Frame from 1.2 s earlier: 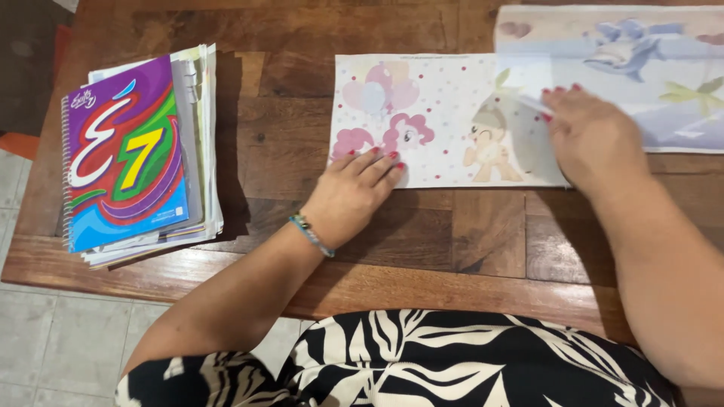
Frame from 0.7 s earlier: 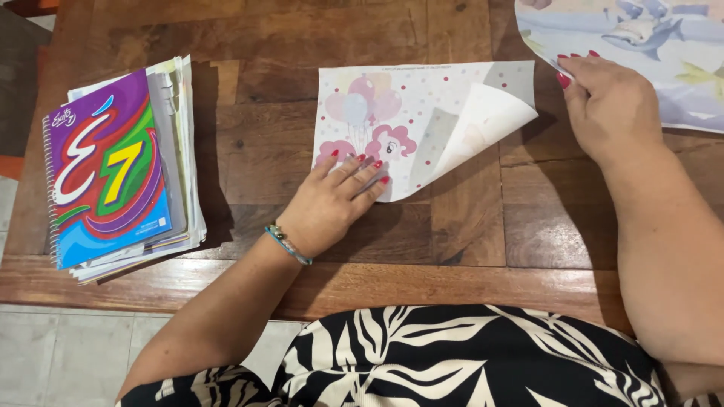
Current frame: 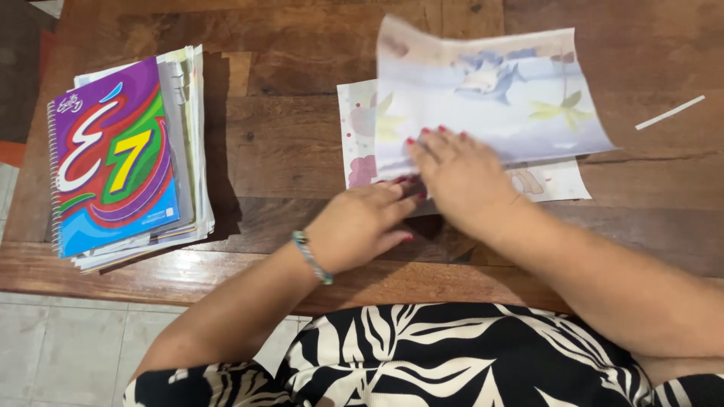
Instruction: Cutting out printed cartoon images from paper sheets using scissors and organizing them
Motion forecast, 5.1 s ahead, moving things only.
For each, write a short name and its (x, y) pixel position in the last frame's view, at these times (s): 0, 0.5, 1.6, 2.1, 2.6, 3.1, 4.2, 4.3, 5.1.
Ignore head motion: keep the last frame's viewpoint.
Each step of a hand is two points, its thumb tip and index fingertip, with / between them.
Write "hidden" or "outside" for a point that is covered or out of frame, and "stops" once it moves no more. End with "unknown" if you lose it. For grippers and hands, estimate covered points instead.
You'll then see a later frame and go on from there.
pink pony printed sheet: (462, 147) (465, 145) (465, 145) (465, 145) (461, 128) (447, 125) hidden hidden hidden
shark beach printed sheet: (486, 99) (464, 125) (500, 110) (479, 117) (461, 134) (459, 132) (448, 139) stops
left hand: (408, 232)/(420, 205) (345, 142)/(341, 135) (394, 56)/(377, 38) (367, 175)/(364, 144) (411, 177)/(403, 147) (431, 196)/(433, 140) (439, 208)/(444, 157) stops
right hand: (425, 167)/(414, 146) (407, 193)/(394, 173) (626, 118)/(615, 103) (582, 88)/(594, 50) (525, 59)/(540, 42) (519, 52)/(538, 38) (506, 55)/(523, 53) (505, 57)/(522, 44) (496, 68)/(526, 45)

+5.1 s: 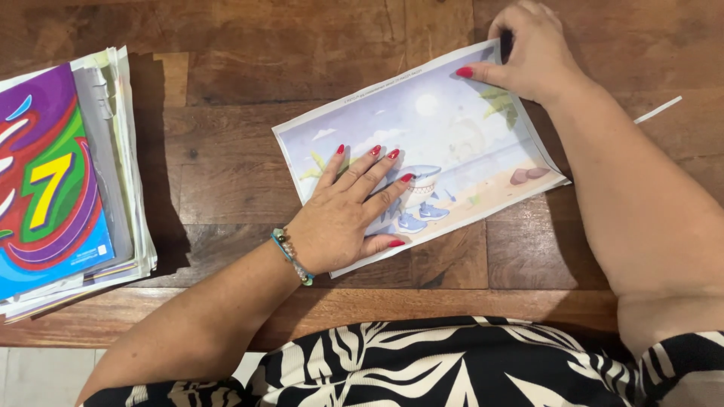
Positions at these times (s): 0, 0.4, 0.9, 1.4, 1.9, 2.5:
shark beach printed sheet: (419, 155) (419, 154) (423, 156) (423, 154) (441, 160) (620, 98)
left hand: (403, 242)/(408, 180) (406, 242)/(409, 182) (406, 242)/(411, 183) (406, 241)/(411, 181) (398, 221)/(401, 159) (390, 169)/(375, 118)
right hand: (464, 72)/(496, 45) (488, 75)/(502, 38) (475, 72)/(498, 48) (490, 83)/(497, 65) (513, 125)/(527, 123) outside

